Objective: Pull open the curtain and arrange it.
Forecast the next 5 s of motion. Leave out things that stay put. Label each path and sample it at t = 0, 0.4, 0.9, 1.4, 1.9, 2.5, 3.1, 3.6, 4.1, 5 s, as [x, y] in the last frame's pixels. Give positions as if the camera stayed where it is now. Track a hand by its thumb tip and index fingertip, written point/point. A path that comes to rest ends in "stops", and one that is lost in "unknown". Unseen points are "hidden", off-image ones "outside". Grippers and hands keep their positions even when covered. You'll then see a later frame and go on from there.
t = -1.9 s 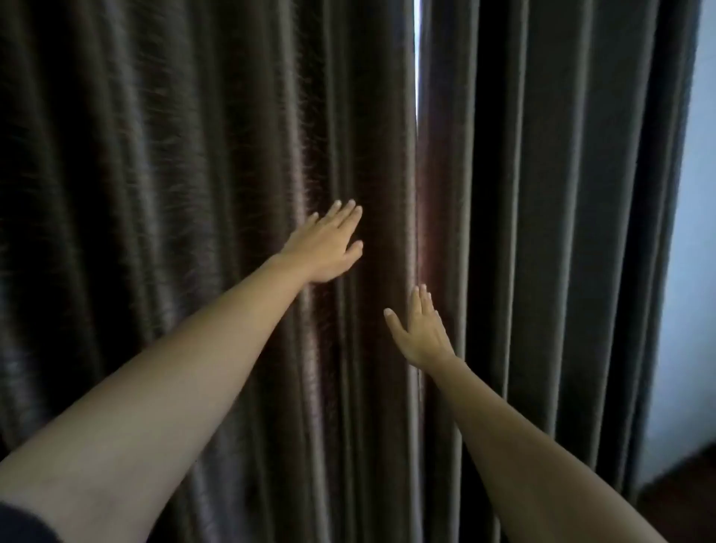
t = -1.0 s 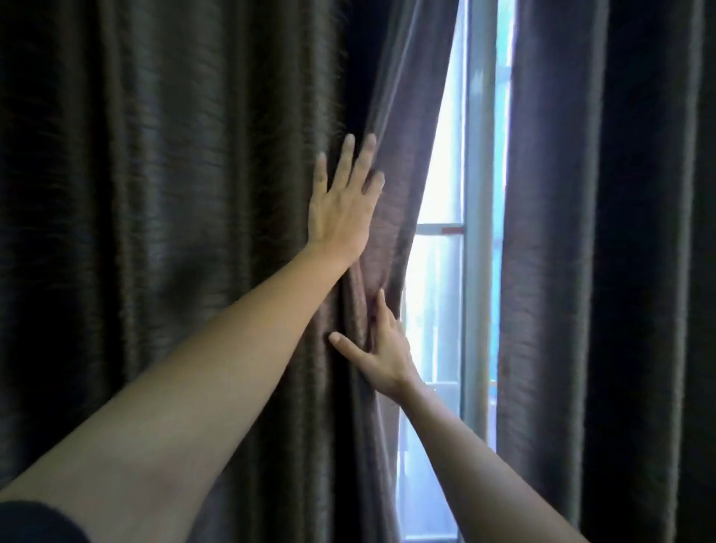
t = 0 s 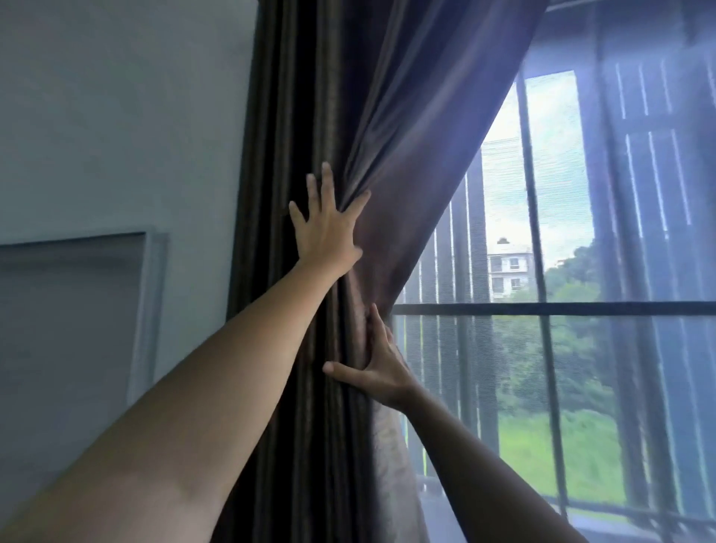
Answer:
brown pleated curtain panel: [358, 274] [288, 282] [226, 290] [224, 300] [200, 308] [321, 286] [321, 286] hidden hidden hidden
left hand: [353, 247]/[361, 186] [298, 247]/[304, 189] [218, 256]/[232, 197] [216, 262]/[234, 205] [196, 269]/[211, 211] [445, 282]/[440, 204] outside outside outside outside
right hand: [317, 369]/[369, 302] [248, 362]/[307, 298] [158, 390]/[227, 313] [161, 397]/[227, 318] [155, 409]/[206, 324] [429, 418]/[460, 338] outside outside outside unknown

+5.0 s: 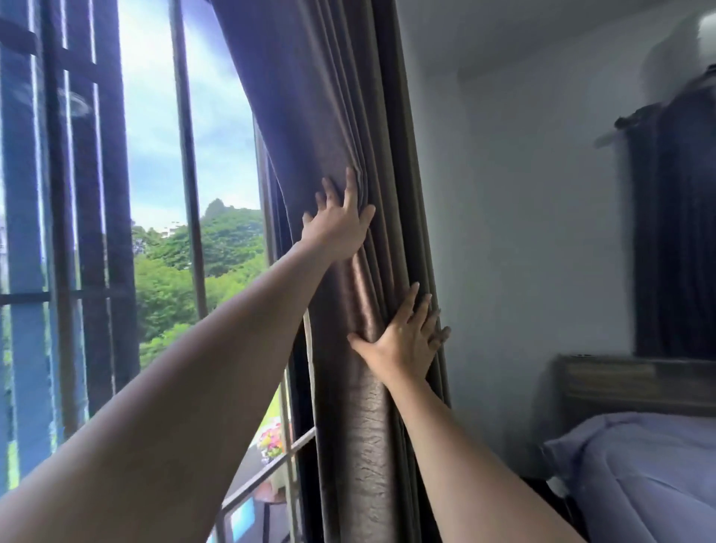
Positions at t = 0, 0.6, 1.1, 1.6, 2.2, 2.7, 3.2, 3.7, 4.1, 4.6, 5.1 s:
brown pleated curtain panel: [369, 274] [400, 275] [425, 270] [444, 280] [440, 325] [436, 347] [452, 367] [450, 381] [455, 379] [461, 380] [450, 384]
left hand: [371, 207]/[348, 170] [408, 213]/[392, 184] [429, 227]/[418, 207] [421, 247]/[404, 223] [420, 356]/[404, 346] [425, 376]/[423, 365] [423, 398]/[413, 394] [397, 426]/[414, 431] [393, 424]/[388, 421] [392, 439]/[379, 423] [408, 433]/[405, 430]
right hand: [351, 332]/[423, 284] [400, 310]/[456, 273] [422, 299]/[456, 267] [424, 333]/[415, 292] [436, 395]/[398, 353] [421, 425]/[386, 387] [423, 428]/[394, 403] [426, 451]/[412, 432] [446, 394]/[446, 366] [423, 459]/[410, 424] [421, 528]/[408, 489]

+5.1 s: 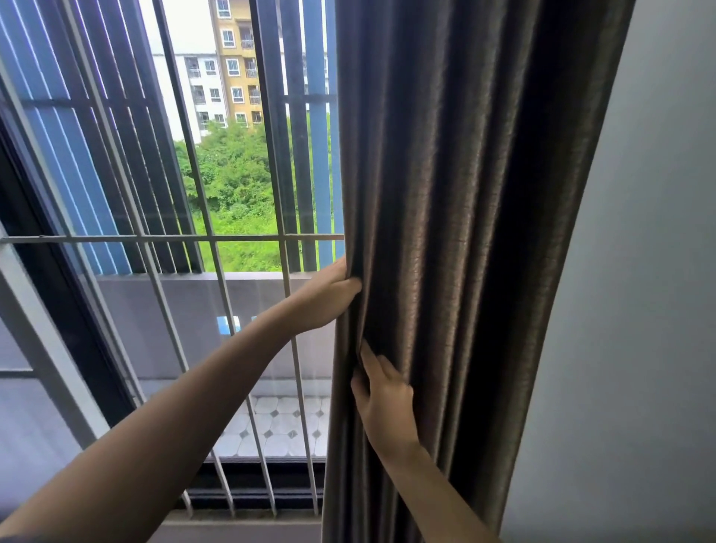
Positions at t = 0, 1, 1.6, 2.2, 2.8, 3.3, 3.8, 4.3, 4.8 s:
brown pleated curtain panel: [447, 263] [453, 275] [448, 269] [452, 274] [457, 273] [457, 277] [471, 282] [447, 285] [433, 270]
left hand: [362, 285]/[377, 285] [372, 282]/[379, 267] [386, 274]/[394, 248] [388, 279]/[388, 259] [399, 283]/[396, 268] [387, 280]/[388, 256] [443, 298]/[426, 264] [409, 290]/[403, 256] [435, 297]/[423, 262]
right hand: [354, 377]/[358, 338] [371, 389]/[375, 358] [422, 292]/[454, 252] [386, 388]/[383, 348] [411, 352]/[407, 317] [405, 375]/[410, 335] [389, 402]/[386, 352] [477, 318]/[507, 275] [416, 388]/[408, 334]

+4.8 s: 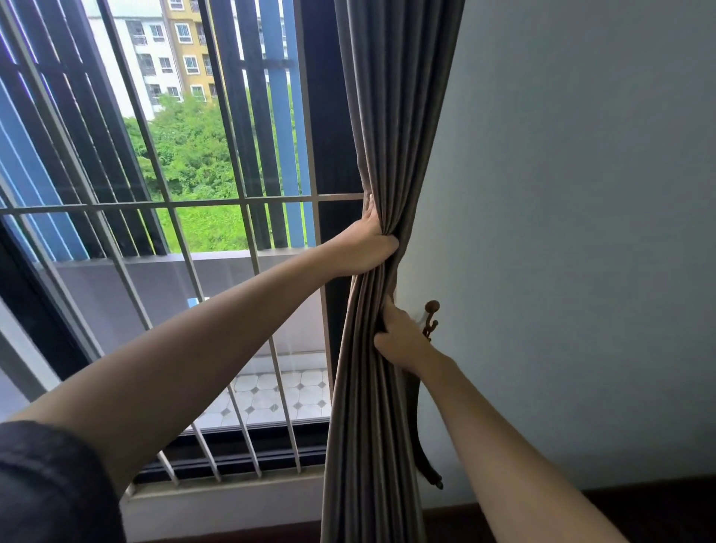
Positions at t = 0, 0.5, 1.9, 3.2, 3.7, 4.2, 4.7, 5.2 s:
brown pleated curtain panel: [392, 224] [391, 217] [400, 211] [448, 237] [477, 236] [470, 242] [444, 243] [416, 251]
brown fabric curtain tieback: [414, 420] [414, 420] [414, 420] [414, 420] [414, 420] [425, 363] [351, 327] [364, 339]
left hand: [393, 248]/[383, 218] [378, 246]/[386, 236] [392, 244]/[396, 199] [384, 205]/[390, 221] [419, 334]/[412, 325] [421, 349]/[429, 352] [372, 321]/[359, 325] [382, 334]/[366, 344]
right hand: [380, 335]/[372, 288] [396, 276]/[389, 269] [354, 303]/[384, 270] [429, 301]/[447, 285] [454, 301]/[477, 288] [453, 295]/[471, 289] [432, 298]/[440, 289] [408, 305]/[412, 294]

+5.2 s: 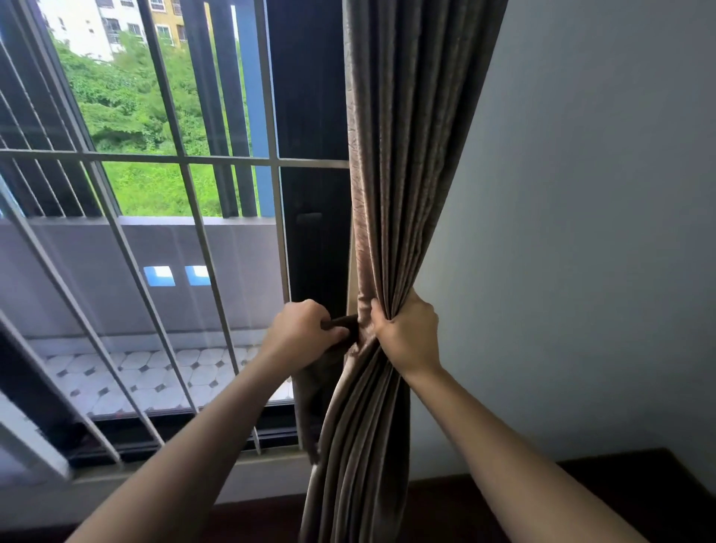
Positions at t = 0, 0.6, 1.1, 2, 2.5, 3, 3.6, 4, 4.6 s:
brown pleated curtain panel: [389, 235] [367, 230] [363, 226] [360, 221] [350, 227] [354, 237] [375, 230] [378, 232] [370, 232]
brown fabric curtain tieback: [313, 353] [355, 384] [373, 366] [392, 346] [386, 350] [391, 320] [375, 337] [371, 343] [376, 334]
left hand: [346, 327]/[328, 337] [388, 353]/[384, 368] [403, 352]/[397, 360] [381, 309]/[343, 315] [358, 305]/[348, 318] [376, 311]/[364, 325] [404, 325]/[388, 303] [395, 338]/[400, 315] [340, 358]/[367, 329]
right hand: [376, 297]/[382, 284] [349, 281]/[362, 289] [344, 270]/[355, 267] [347, 265]/[356, 268] [394, 303]/[387, 303] [378, 338]/[356, 338] [371, 331]/[355, 330] [370, 350]/[351, 347] [364, 351]/[350, 338]

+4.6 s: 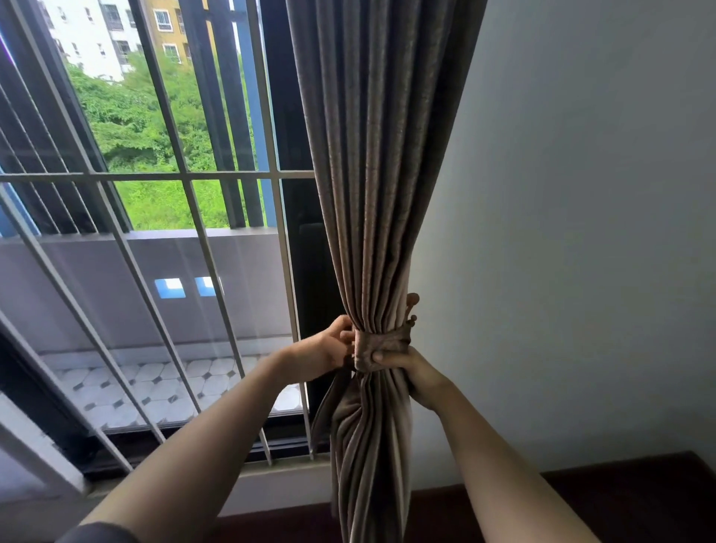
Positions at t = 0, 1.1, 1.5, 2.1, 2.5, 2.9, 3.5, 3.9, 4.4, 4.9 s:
brown fabric curtain tieback: [375, 349] [360, 351] [357, 340] [358, 335] [357, 342] [370, 361] [378, 357] [374, 355] [365, 339] [365, 344]
left hand: [346, 368]/[372, 338] [346, 344]/[341, 350] [337, 344]/[339, 338] [332, 310]/[317, 325] [328, 332]/[311, 345] [352, 370]/[333, 382] [402, 392]/[404, 390] [391, 372]/[359, 353] [384, 347]/[354, 333] [385, 348]/[358, 339]
right hand: [370, 361]/[356, 348] [358, 353]/[365, 323] [346, 331]/[379, 300] [359, 332]/[374, 317] [365, 337]/[377, 325] [358, 327]/[377, 314] [363, 328]/[376, 326] [363, 327]/[372, 326] [385, 324]/[391, 312] [421, 338]/[409, 340]

